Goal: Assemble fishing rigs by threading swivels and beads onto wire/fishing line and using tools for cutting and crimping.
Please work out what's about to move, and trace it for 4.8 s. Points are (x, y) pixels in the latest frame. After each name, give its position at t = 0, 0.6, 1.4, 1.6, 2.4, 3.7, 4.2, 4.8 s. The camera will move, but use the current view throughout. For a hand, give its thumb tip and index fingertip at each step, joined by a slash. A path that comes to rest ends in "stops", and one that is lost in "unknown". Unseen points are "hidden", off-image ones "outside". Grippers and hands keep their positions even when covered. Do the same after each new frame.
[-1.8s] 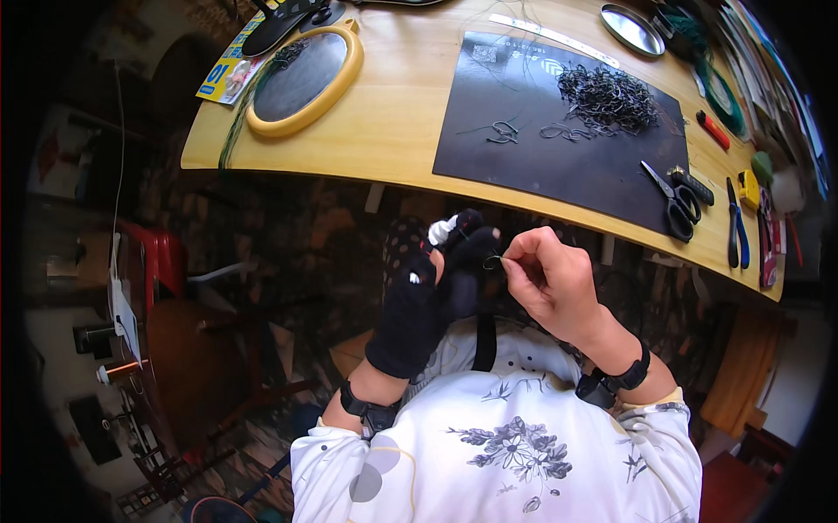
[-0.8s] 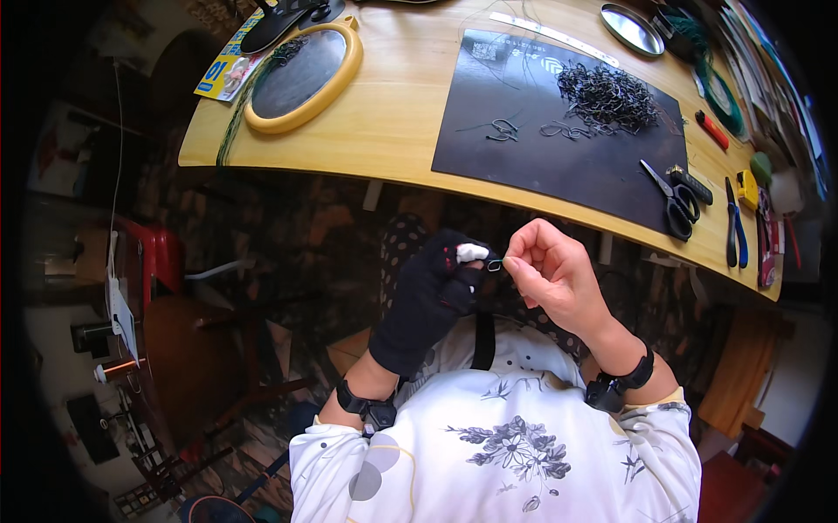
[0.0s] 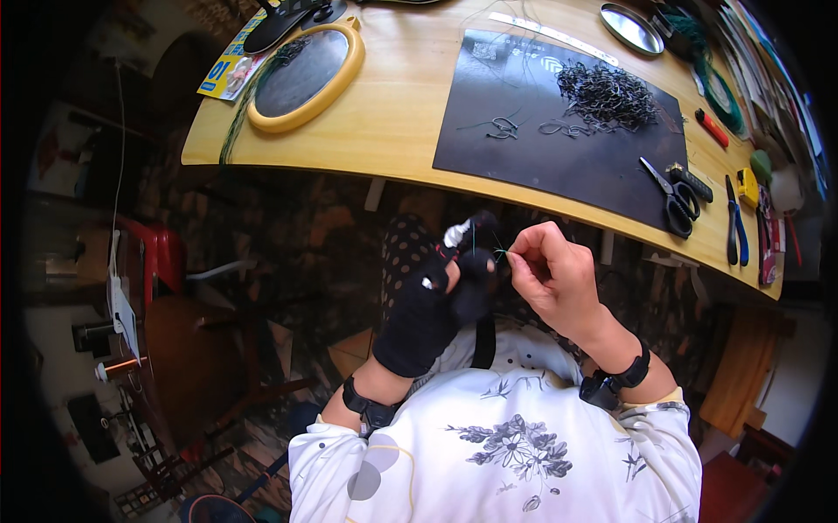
small metal fishing hook: (500, 255) (501, 251) (496, 258) (494, 265) (498, 264) (490, 259) (455, 243) (476, 255)
thin green fishing line: (477, 241) (490, 245) (478, 238) (500, 262) (499, 260) (499, 260) (490, 250) (485, 256)
left hand: (459, 255)/(477, 224) (459, 267)/(497, 243) (438, 243)/(473, 217) (472, 259)/(478, 257) (487, 273)/(482, 217) (479, 258)/(461, 223) (448, 243)/(424, 232) (468, 255)/(457, 245)
right hand: (514, 254)/(524, 251) (515, 254)/(524, 249) (509, 256)/(521, 253) (508, 268)/(518, 262) (515, 266)/(525, 263) (517, 264)/(520, 258) (568, 278)/(570, 268) (514, 260)/(500, 269)

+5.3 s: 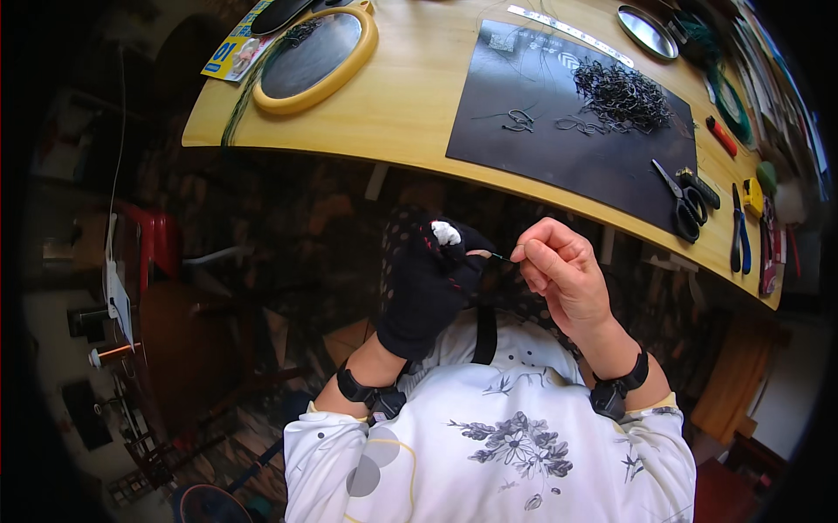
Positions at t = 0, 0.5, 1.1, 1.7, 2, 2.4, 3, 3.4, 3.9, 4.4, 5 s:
small metal fishing hook: (494, 255) (489, 261) (526, 260) (523, 255) (525, 262) (525, 266) (515, 258) (511, 273) (516, 266) (513, 259) (516, 267)
thin green fishing line: (504, 259) (495, 264) (530, 263) (528, 255) (529, 262) (529, 267) (524, 261) (518, 274) (523, 268) (526, 259) hidden
left hand: (480, 255)/(475, 244) (479, 257)/(468, 216) (513, 272)/(516, 268) (495, 246)/(505, 241) (516, 259)/(514, 250) (521, 272)/(517, 262) (495, 266)/(495, 253) (504, 265)/(499, 259) (497, 244)/(497, 242) (503, 261)/(493, 255) (510, 271)/(500, 262)
right hand: (530, 242)/(522, 252) (562, 267)/(558, 261) (544, 272)/(547, 265) (538, 261)/(546, 258) (543, 268)/(547, 260) (541, 270)/(546, 264) (534, 270)/(542, 265) (532, 282)/(538, 275) (536, 278)/(541, 272) (544, 265)/(551, 261) (530, 271)/(534, 266)

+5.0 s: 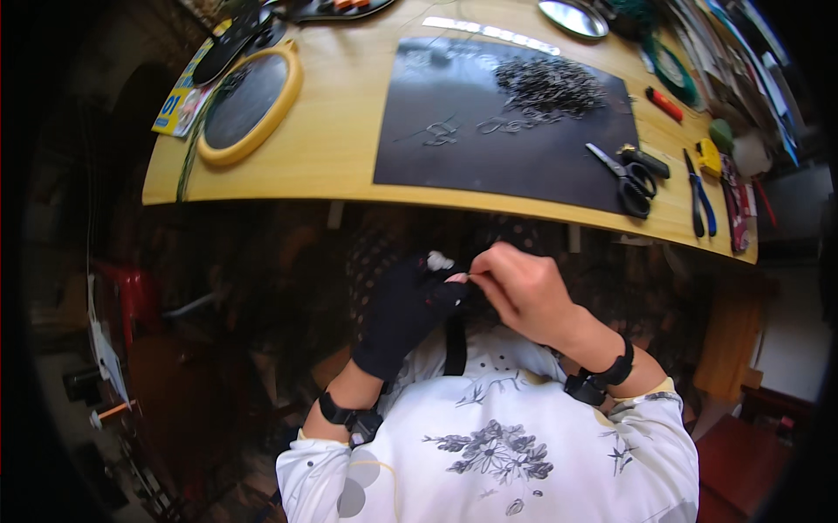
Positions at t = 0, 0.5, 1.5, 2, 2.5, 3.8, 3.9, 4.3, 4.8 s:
blue-handled pliers: (698, 194) (698, 194) (522, 257) (510, 258) (499, 267) (508, 274) (512, 270) (510, 259) (501, 275)
small metal fishing hook: (467, 276) (473, 272) (463, 256) (459, 257) (457, 260) (476, 275) (472, 270) (469, 265) (463, 261)
left hand: (463, 280)/(453, 274) (463, 272)/(453, 276) (451, 261)/(444, 266) (450, 265)/(445, 263) (455, 270)/(453, 265) (442, 273)/(441, 271) (454, 276)/(450, 281) stops
right hand: (482, 277)/(484, 272) (607, 232)/(625, 228) (534, 276)/(532, 261) (531, 281)/(522, 261) (500, 287)/(519, 277) (505, 295)/(527, 288) (508, 291)/(530, 283) (506, 280)/(521, 273) (503, 286)/(514, 318)

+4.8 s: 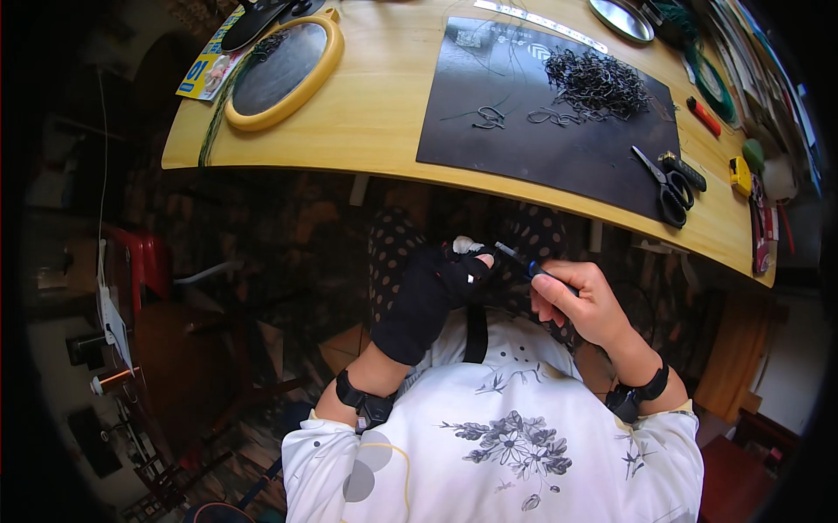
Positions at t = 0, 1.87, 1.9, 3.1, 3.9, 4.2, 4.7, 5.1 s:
blue-handled pliers: (534, 268) (539, 267) (540, 267) (651, 249) (726, 211) stops
black-handled scissors: (666, 187) (666, 187) (666, 187) (666, 187) (663, 185) (631, 243) (548, 261) (544, 262)
small metal fishing hook: (496, 250) (513, 240) (512, 240) (488, 228) (505, 231) (501, 230) (515, 244) (510, 244)
left hand: (487, 260)/(486, 264) (494, 261)/(497, 249) (498, 260)/(500, 247) (474, 235)/(469, 242) (492, 248)/(481, 246) (491, 249)/(486, 244) (506, 260)/(499, 250) (506, 258)/(501, 251)
right hand: (535, 280)/(541, 313) (559, 263)/(562, 318) (558, 264)/(561, 318) (651, 275)/(644, 274) (672, 200)/(676, 185) (626, 258)/(635, 223) (556, 287)/(557, 254) (553, 284)/(548, 255)

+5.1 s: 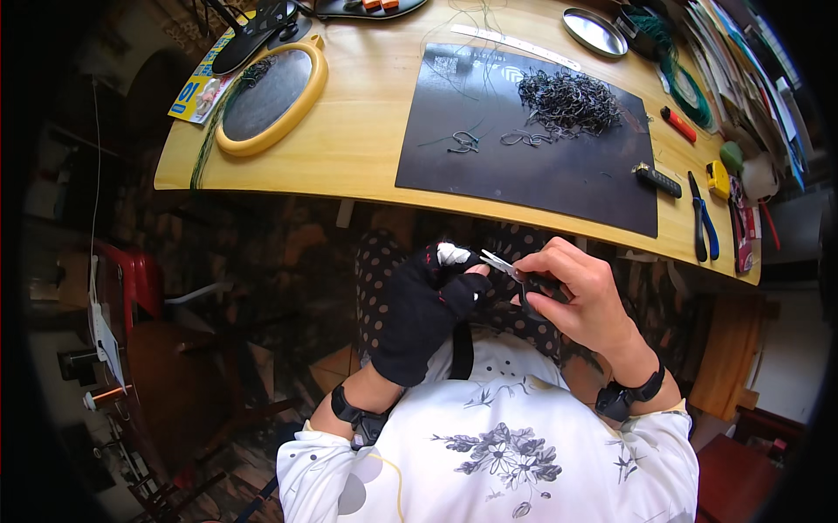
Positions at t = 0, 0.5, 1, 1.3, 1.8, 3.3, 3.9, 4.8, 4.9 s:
black-handled scissors: (520, 277) (524, 283) (635, 206) (644, 200) stops
black lighter with gold tip: (659, 180) (659, 180) (659, 180) (658, 178) (656, 157) (501, 261) (573, 222) hidden hidden
left hand: (484, 275)/(479, 268) (475, 270)/(472, 265) (469, 262)/(468, 263) (469, 265)/(465, 269) (468, 264)/(468, 271) (463, 268)/(467, 269) (465, 266)/(465, 271) (403, 230)/(410, 224) (383, 232)/(399, 223)
right hand: (531, 298)/(524, 270) (532, 301)/(528, 277) (655, 218)/(646, 195) (659, 181)/(659, 166) (658, 165)/(658, 150) (495, 242)/(486, 270) (554, 214)/(575, 215) (535, 180)/(535, 173) (550, 147)/(549, 139)

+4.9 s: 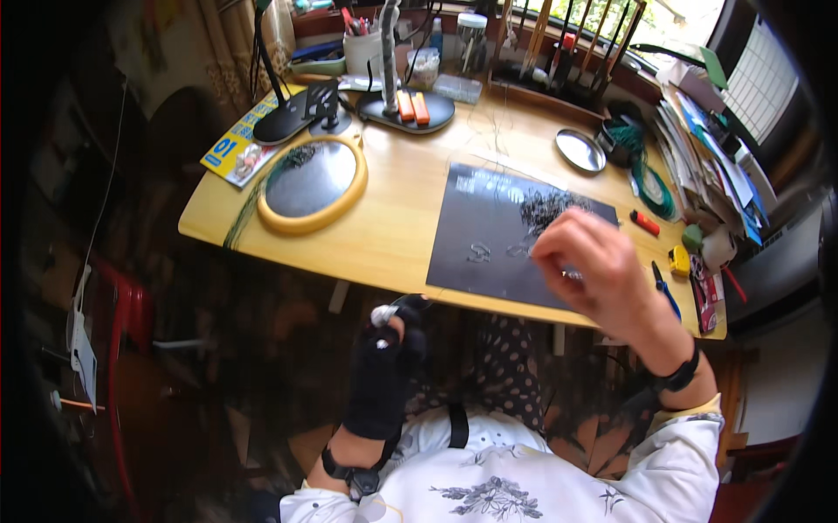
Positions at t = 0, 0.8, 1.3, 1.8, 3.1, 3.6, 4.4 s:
black-handled scissors: (613, 290) (613, 290) (613, 290) (613, 290) (506, 352) (494, 336) (499, 345)
thin green fishing line: hidden hidden hidden hidden (465, 330) (464, 336) (464, 351)
left hand: (411, 318)/(421, 313) (443, 360)/(450, 355) (455, 358)/(464, 359) (459, 370)/(465, 361) (459, 395)/(466, 389) (458, 395)/(465, 388) (443, 381)/(450, 381)
right hand: (547, 259)/(548, 255) (509, 75)/(510, 74) (508, 80)/(505, 79) (573, 132)/(571, 124) (501, 360)/(492, 349) (494, 340)/(477, 329) (491, 352)/(481, 343)

